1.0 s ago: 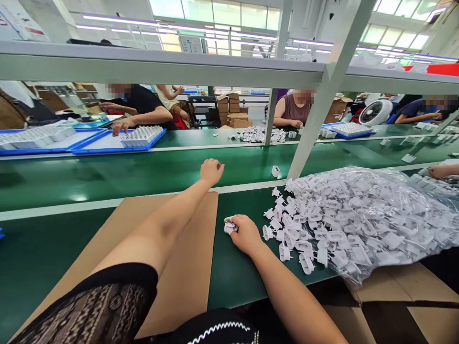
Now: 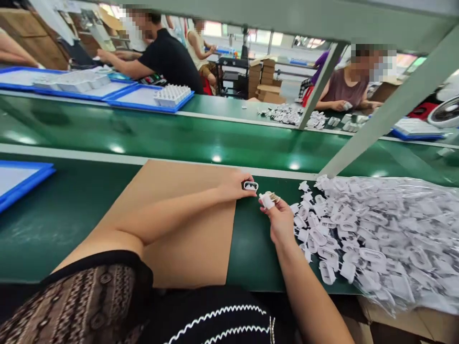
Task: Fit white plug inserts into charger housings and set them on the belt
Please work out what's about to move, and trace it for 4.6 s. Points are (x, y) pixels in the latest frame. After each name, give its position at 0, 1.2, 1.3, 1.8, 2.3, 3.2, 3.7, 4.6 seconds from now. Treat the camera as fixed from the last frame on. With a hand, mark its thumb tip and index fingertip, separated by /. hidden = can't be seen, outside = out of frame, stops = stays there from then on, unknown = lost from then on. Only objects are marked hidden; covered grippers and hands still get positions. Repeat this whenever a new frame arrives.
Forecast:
white two-pin plug insert: (266, 200) (137, 194) (140, 193) (145, 189) (139, 182) (185, 198) (91, 163) (179, 182)
white charger housing: (250, 185) (220, 206) (220, 206) (218, 204) (217, 204) (202, 203) (192, 191) (181, 185)
left hand: (257, 196)/(252, 187) (249, 220)/(245, 211) (249, 219)/(244, 212) (249, 220)/(241, 212) (249, 220)/(241, 211) (247, 214)/(245, 209) (242, 209)/(241, 201) (241, 207)/(244, 197)
right hand: (262, 198)/(265, 193) (252, 210)/(242, 203) (249, 211)/(240, 202) (247, 206)/(241, 203) (248, 207)/(239, 200) (241, 208)/(261, 185) (249, 214)/(253, 199) (257, 202)/(261, 186)

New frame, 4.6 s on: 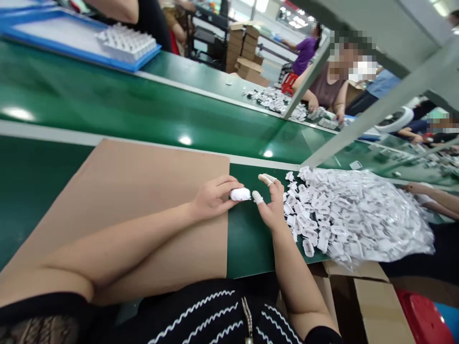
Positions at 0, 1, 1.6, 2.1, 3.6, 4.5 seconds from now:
white two-pin plug insert: (245, 194) hidden (33, 83) stops
white charger housing: (237, 195) hidden (54, 99) stops
right hand: (256, 193)/(260, 177) (272, 201)/(271, 193) (257, 194)/(255, 190) (249, 196)/(251, 193) (257, 193)/(258, 184) (256, 193)/(262, 179)

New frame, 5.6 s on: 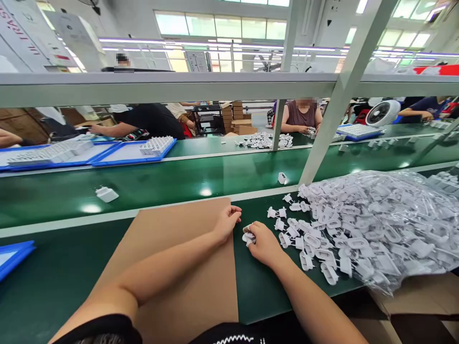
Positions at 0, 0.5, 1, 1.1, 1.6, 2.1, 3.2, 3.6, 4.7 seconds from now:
white two-pin plug insert: (248, 238) (250, 237) (254, 219) (255, 216) (207, 231) (182, 241) (224, 191) (209, 178) (73, 191)
white charger housing: (283, 178) (283, 178) (251, 194) (241, 209) (205, 238) (182, 241) (221, 195) (207, 182) (78, 196)
left hand: (242, 209)/(240, 210) (272, 185)/(271, 171) (258, 200)/(254, 193) (253, 213)/(248, 206) (246, 243)/(243, 234) (244, 241)/(239, 239) (236, 200)/(232, 196) (224, 186)/(213, 177) (248, 228)/(250, 225)
right hand: (252, 242)/(243, 236) (250, 241)/(240, 235) (256, 221)/(251, 216) (257, 215)/(257, 209) (246, 224)/(246, 216) (245, 233)/(236, 229) (269, 223)/(264, 211) (253, 219)/(256, 211) (250, 219)/(254, 216)

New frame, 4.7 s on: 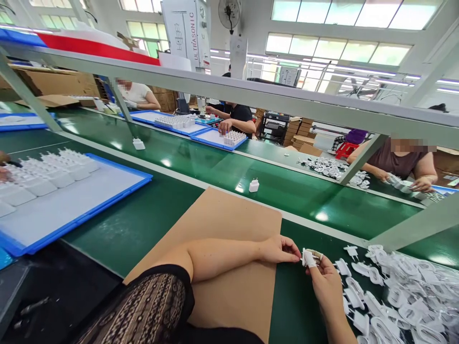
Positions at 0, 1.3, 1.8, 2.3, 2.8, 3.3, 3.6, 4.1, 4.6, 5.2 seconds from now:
left hand: (303, 264)/(300, 260) (303, 268)/(297, 264) (295, 266)/(295, 265) (296, 263)/(295, 262) (295, 265)/(294, 264) (297, 265)/(291, 263) (292, 266)/(289, 265) (298, 267)/(291, 266) stops
right hand: (305, 254)/(305, 251) (302, 257)/(302, 252) (301, 258)/(301, 254) (301, 256)/(301, 252) (302, 260)/(302, 255) (302, 258)/(300, 254) (300, 260)/(298, 257) stops

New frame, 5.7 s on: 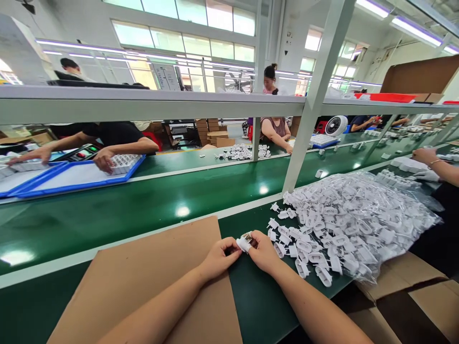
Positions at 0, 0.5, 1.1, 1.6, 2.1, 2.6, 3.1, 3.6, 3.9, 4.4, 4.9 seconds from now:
white two-pin plug insert: (242, 244) (244, 238) (243, 238) (243, 238) (243, 238) (243, 239) (241, 242) (243, 238) (247, 230) (236, 252) (237, 253)
left hand: (242, 250)/(238, 254) (243, 249)/(243, 247) (245, 248)/(244, 245) (245, 247)/(243, 246) (242, 249)/(241, 247) (242, 249)/(240, 248) (241, 254)/(240, 252) (246, 248)/(242, 247) (233, 230)/(231, 227) (224, 222)/(222, 219) (258, 195)/(258, 183)
right hand: (242, 244)/(241, 243) (247, 241)/(246, 236) (247, 241)/(247, 234) (247, 241)/(247, 235) (246, 241)/(246, 236) (244, 240)/(244, 237) (245, 243)/(242, 242) (248, 241)/(247, 236) (248, 234)/(249, 228) (239, 251)/(235, 251) (246, 255)/(237, 254)

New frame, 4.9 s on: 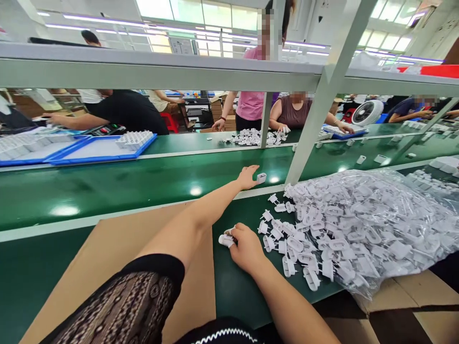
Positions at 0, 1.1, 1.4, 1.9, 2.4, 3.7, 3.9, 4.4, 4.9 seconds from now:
white two-pin plug insert: (225, 240) (233, 226) (227, 232) (221, 237) (222, 238) (206, 180) (218, 180) (224, 214) (225, 220)
white charger housing: (261, 178) (202, 240) (202, 243) (197, 242) (196, 243) (203, 186) (212, 186) (208, 228) (202, 231)
left hand: (259, 184)/(260, 172) (231, 250)/(227, 228) (233, 249)/(225, 239) (231, 247)/(221, 245) (230, 247)/(220, 246) (216, 187)/(211, 183) (223, 190)/(220, 186) (230, 226)/(229, 222) (225, 229)/(233, 229)
right hand: (234, 243)/(225, 240) (230, 225)/(231, 220) (233, 232)/(230, 233) (232, 239)/(223, 240) (233, 240)/(222, 239) (263, 221)/(266, 210) (264, 219)/(264, 213) (238, 228)/(243, 206) (224, 239)/(223, 221)

